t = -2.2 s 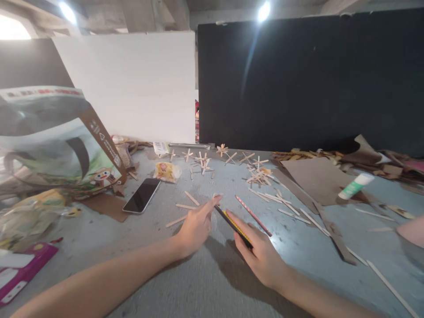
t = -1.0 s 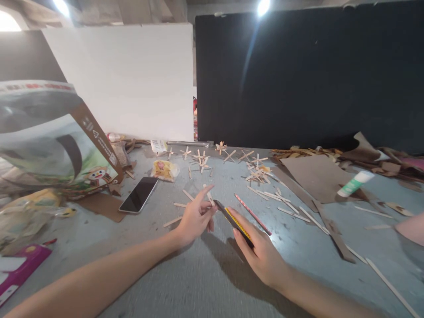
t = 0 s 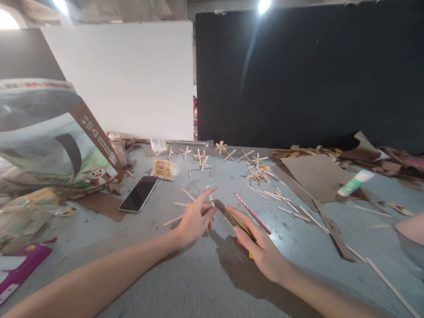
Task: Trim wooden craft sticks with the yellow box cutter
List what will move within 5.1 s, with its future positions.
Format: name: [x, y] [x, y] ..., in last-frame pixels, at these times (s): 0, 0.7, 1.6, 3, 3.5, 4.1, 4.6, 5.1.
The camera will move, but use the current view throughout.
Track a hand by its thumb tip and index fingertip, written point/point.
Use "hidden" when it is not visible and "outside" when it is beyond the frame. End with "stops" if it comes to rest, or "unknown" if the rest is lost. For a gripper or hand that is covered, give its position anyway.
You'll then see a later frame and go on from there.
yellow and black box cutter: [236, 223] [238, 219] [238, 219] [238, 218] [249, 215] [246, 224] stops
wooden craft stick: [212, 202] [211, 199] [213, 194] [209, 195] [226, 211] [235, 217] stops
left hand: [219, 208]/[217, 190] [218, 205]/[212, 184] [212, 198]/[213, 200] [217, 200]/[205, 201] [229, 215]/[227, 216] [237, 225]/[233, 227] stops
right hand: [235, 227]/[224, 210] [238, 219]/[228, 206] [237, 218]/[229, 206] [237, 218]/[229, 212] [237, 218]/[238, 221] [234, 221]/[236, 233] [235, 223]/[238, 235] [236, 226]/[240, 235]

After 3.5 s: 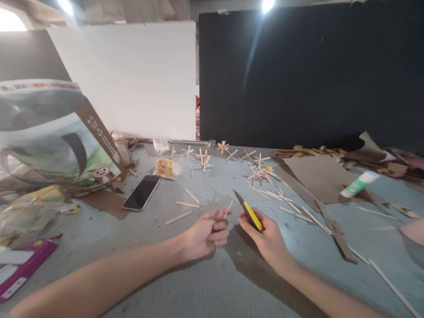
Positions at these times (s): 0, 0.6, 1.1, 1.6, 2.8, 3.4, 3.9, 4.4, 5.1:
yellow and black box cutter: [250, 214] [247, 223] [247, 223] [246, 224] [243, 216] [241, 221] [241, 221] [238, 222] [242, 219]
wooden craft stick: [228, 210] [237, 216] [237, 216] [237, 217] [215, 196] stops
left hand: [230, 214]/[228, 214] [238, 224]/[235, 226] [238, 224]/[234, 227] [239, 225]/[234, 228] [221, 199]/[211, 205] [225, 203]/[212, 206] [225, 205]/[215, 209] [222, 202]/[215, 209] [222, 201]/[214, 205]
right hand: [238, 217]/[239, 220] [236, 220]/[238, 231] [236, 222]/[239, 233] [237, 225]/[241, 234] [237, 217]/[235, 216] [235, 221]/[226, 214] [235, 222]/[226, 216] [235, 219]/[229, 227] [236, 218]/[234, 230]

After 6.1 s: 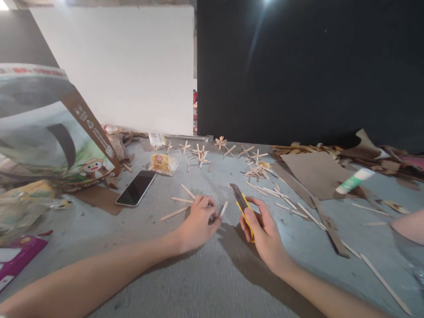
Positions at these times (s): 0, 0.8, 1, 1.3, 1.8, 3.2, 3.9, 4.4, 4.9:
yellow and black box cutter: [243, 209] [256, 204] [264, 206] [268, 215] [250, 208] [247, 207] [244, 205] [240, 201] [229, 213]
wooden craft stick: [223, 211] [222, 215] [224, 218] [225, 220] [224, 220] [222, 222] [222, 223] [222, 225] [221, 227]
left hand: [220, 218]/[216, 225] [223, 226]/[228, 217] [226, 234]/[231, 217] [228, 236]/[230, 215] [229, 235]/[229, 216] [230, 235]/[229, 218] [225, 217]/[226, 220] [223, 215]/[222, 220] [223, 215]/[224, 220]
right hand: [245, 207]/[242, 203] [260, 209]/[253, 197] [251, 212]/[263, 196] [256, 208]/[254, 201] [241, 209]/[241, 209] [236, 207]/[236, 216] [233, 208]/[234, 216] [235, 206]/[235, 204] [234, 219]/[229, 219]

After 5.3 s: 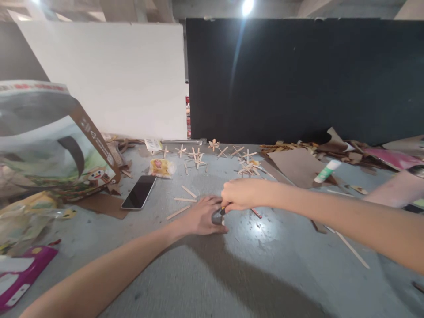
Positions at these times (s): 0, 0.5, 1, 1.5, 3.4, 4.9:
left hand: [228, 234]/[232, 209] [231, 232]/[229, 208] [226, 232]/[231, 211] [225, 240]/[222, 219] [211, 213]/[223, 215] [205, 215]/[224, 216]
right hand: [228, 211]/[229, 212] [230, 207]/[240, 215] [231, 209]/[237, 215] [232, 209]/[237, 215] [231, 209]/[235, 213] [229, 212]/[232, 214]

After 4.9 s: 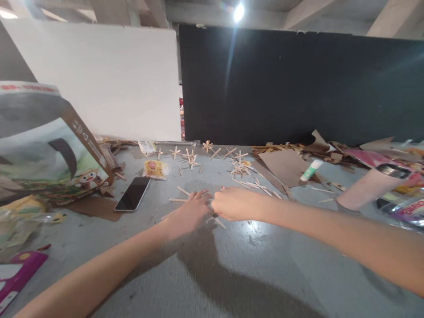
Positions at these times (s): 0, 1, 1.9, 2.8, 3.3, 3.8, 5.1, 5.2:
yellow and black box cutter: hidden [209, 206] [237, 191] [237, 200] [239, 207] [243, 206] [236, 206] [233, 208]
wooden craft stick: [219, 223] [219, 223] [221, 225] [206, 215] [228, 207] [233, 205] [228, 194] [228, 194]
right hand: [222, 211]/[224, 213] [223, 211]/[220, 215] [233, 192]/[227, 186] [233, 200]/[227, 204] [230, 204]/[229, 208] [233, 201]/[235, 207] [236, 209]/[232, 216] [233, 211]/[230, 218]

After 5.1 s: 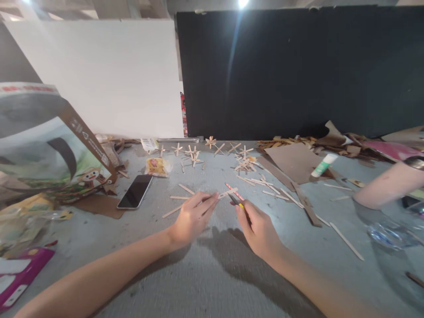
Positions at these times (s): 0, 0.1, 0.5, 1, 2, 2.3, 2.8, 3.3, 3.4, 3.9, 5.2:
yellow and black box cutter: [238, 204] [235, 206] [234, 206] [234, 206] [245, 204] [241, 210] [239, 205] [234, 216] [235, 217] [234, 217] [229, 216]
wooden craft stick: [227, 193] [227, 193] [225, 191] [225, 193] [227, 198] [228, 216] [226, 218] stops
left hand: [214, 204]/[223, 197] [215, 203]/[223, 197] [213, 202]/[221, 197] [217, 198]/[222, 200] [224, 199]/[222, 205] [229, 221]/[226, 226] [227, 227]/[229, 216] [230, 234]/[230, 215] [230, 235]/[230, 214] [230, 235]/[230, 214] [232, 235]/[229, 218]
right hand: [238, 208]/[234, 215] [235, 209]/[232, 217] [234, 209]/[229, 215] [234, 209]/[229, 214] [235, 202]/[234, 203] [226, 205]/[235, 215] [236, 205]/[241, 213] [237, 218]/[242, 222] [237, 218]/[243, 222] [239, 217]/[243, 222] [236, 220]/[243, 227]

